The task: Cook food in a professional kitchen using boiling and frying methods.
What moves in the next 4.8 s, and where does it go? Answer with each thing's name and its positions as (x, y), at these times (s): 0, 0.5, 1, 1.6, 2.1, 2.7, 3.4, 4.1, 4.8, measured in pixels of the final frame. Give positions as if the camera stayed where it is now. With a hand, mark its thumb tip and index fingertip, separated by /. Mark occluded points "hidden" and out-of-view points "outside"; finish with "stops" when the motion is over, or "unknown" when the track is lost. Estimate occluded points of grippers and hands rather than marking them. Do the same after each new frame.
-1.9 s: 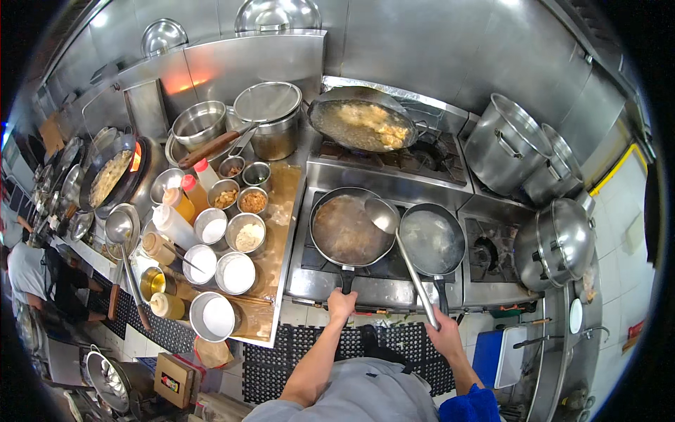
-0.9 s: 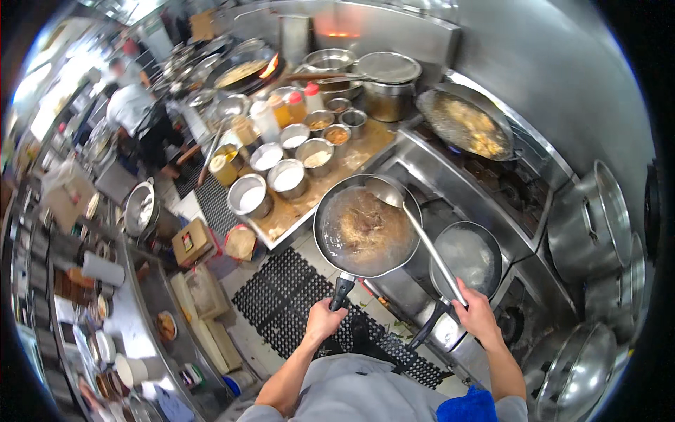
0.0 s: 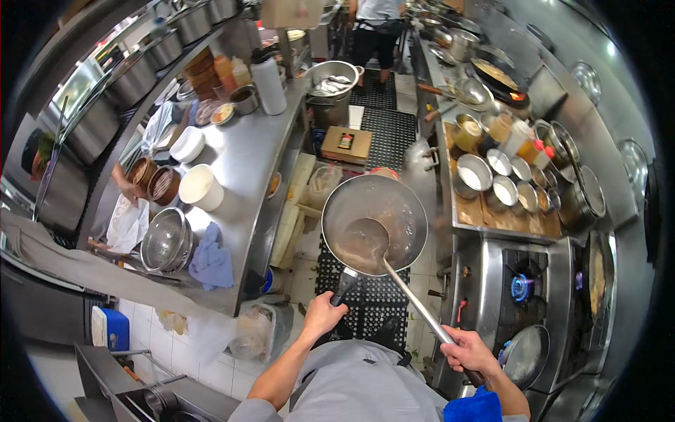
black frying pan with brown broth: (374, 226) (312, 202) (273, 178) (258, 204) (253, 215) (255, 216) (252, 222) stops
long steel ladle with dark handle: (409, 293) (358, 248) (331, 152) (288, 123) (241, 102) (226, 114) (240, 137) (237, 136) (219, 117)
left hand: (343, 307)/(336, 303) (301, 290)/(296, 288) (306, 265)/(304, 270) (324, 265)/(322, 273) (343, 240)/(344, 245) (349, 231)/(351, 235) (347, 235)/(348, 240) (340, 239)/(340, 243) (342, 239)/(344, 244)
right hand: (443, 348)/(438, 329) (415, 280)/(400, 275) (402, 140)/(384, 151) (350, 86)/(338, 107) (293, 60)/(282, 79) (264, 86)/(255, 102) (282, 120)/(263, 121) (295, 88)/(269, 95) (267, 62)/(248, 74)

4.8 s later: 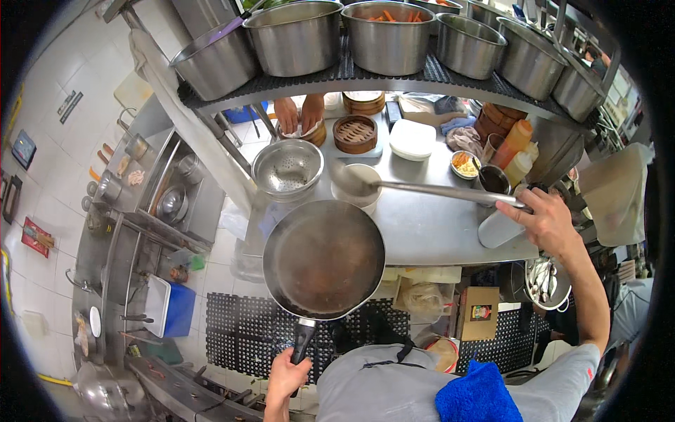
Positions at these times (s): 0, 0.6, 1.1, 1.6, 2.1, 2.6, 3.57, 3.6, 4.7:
black frying pan with brown broth: (324, 260) (320, 262) (313, 256) (311, 253) (310, 252) (312, 250) (310, 240) stops
long steel ladle with dark handle: (427, 190) (384, 244) (393, 251) (399, 282) (380, 305) (366, 299) (437, 195) (436, 196) (404, 214)
left hand: (310, 360)/(304, 362) (310, 360)/(307, 360) (307, 356)/(302, 357) (311, 350)/(305, 351) (315, 348)/(308, 347) (315, 347)/(309, 347) (304, 342)/(301, 343) (304, 343)/(301, 343) (301, 347)/(295, 347)
right hand: (528, 223)/(498, 208) (467, 286)/(450, 259) (466, 290)/(450, 262) (472, 326)/(459, 302) (443, 341)/(424, 324) (435, 333)/(415, 320) (497, 242)/(477, 232) (496, 240)/(476, 231) (464, 282)/(456, 246)

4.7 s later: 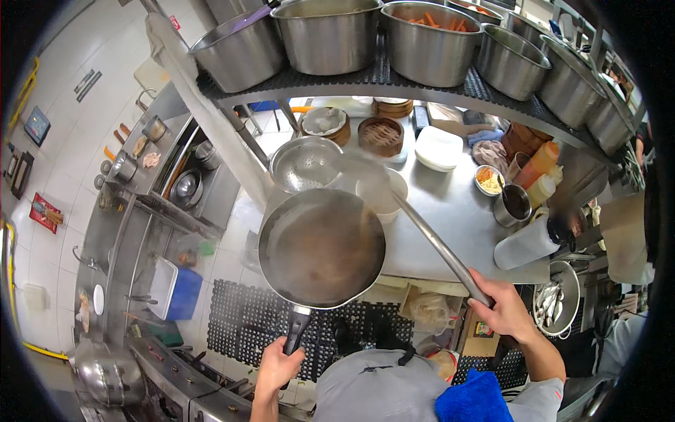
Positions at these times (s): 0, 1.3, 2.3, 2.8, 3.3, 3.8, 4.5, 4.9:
black frying pan with brown broth: (322, 248) (321, 249) (322, 247) (322, 246) (323, 246) (322, 243) (320, 218) (319, 212)
long steel ladle with dark handle: (424, 229) (412, 269) (424, 232) (433, 219) (440, 212) (445, 198) (455, 203) (455, 204)
left hand: (304, 351)/(299, 350) (302, 349)/(297, 348) (304, 350)/(298, 351) (304, 349)/(298, 350) (305, 349)/(299, 350) (301, 349)/(295, 349) (268, 327)/(263, 323) (261, 322)/(256, 319)
right hand: (475, 306)/(472, 269) (504, 285)/(473, 269) (505, 250)/(479, 234) (515, 240)/(487, 222) (522, 233)/(494, 215) (534, 225)/(510, 204) (522, 236)/(507, 218) (515, 234)/(495, 215)

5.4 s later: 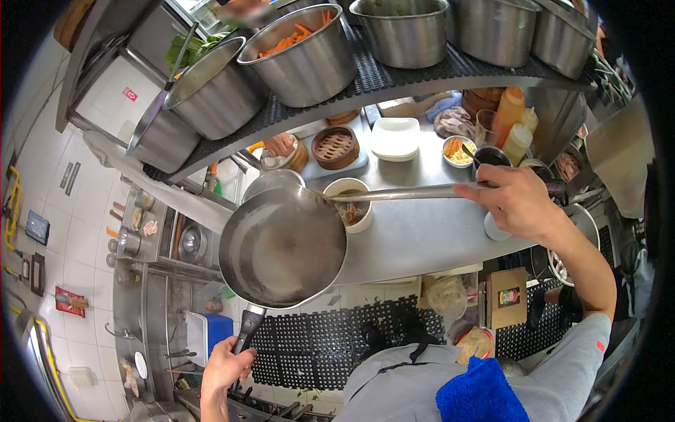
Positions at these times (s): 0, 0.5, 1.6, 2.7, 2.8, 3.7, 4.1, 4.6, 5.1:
black frying pan with brown broth: (283, 247) (283, 243) (280, 240) (277, 240) (277, 239) (278, 237) stops
long steel ladle with dark handle: (409, 193) (412, 181) (407, 190) (381, 226) (383, 224) (396, 203) (400, 195) (404, 185) (408, 181)
left hand: (255, 354)/(250, 352) (253, 347)/(248, 346) (251, 344)/(245, 344) (250, 342)/(245, 339) (249, 341)/(244, 339) (249, 339)/(243, 338) (249, 339)/(243, 336) stops
right hand: (493, 204)/(463, 192) (504, 199)/(477, 186) (488, 204)/(460, 190) (461, 241)/(429, 224) (462, 240)/(429, 224) (476, 216)/(445, 201) (481, 209)/(451, 194) (489, 203)/(459, 187) (500, 198)/(470, 181)

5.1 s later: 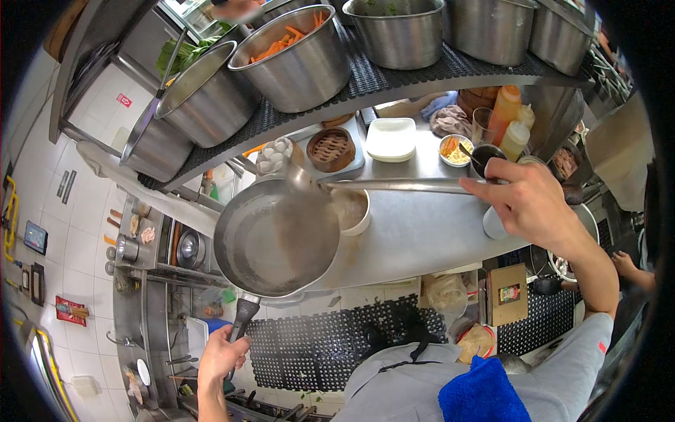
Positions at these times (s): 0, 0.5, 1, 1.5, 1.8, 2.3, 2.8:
long steel ladle with dark handle: (406, 185) (388, 229) (388, 211) (392, 196) (394, 190) (400, 182) (405, 173)
right hand: (500, 199)/(470, 183) (476, 234)/(441, 221) (474, 215)/(439, 202) (477, 205)/(440, 190) (477, 200)/(442, 184) (484, 195)/(451, 177) (492, 184)/(465, 173)

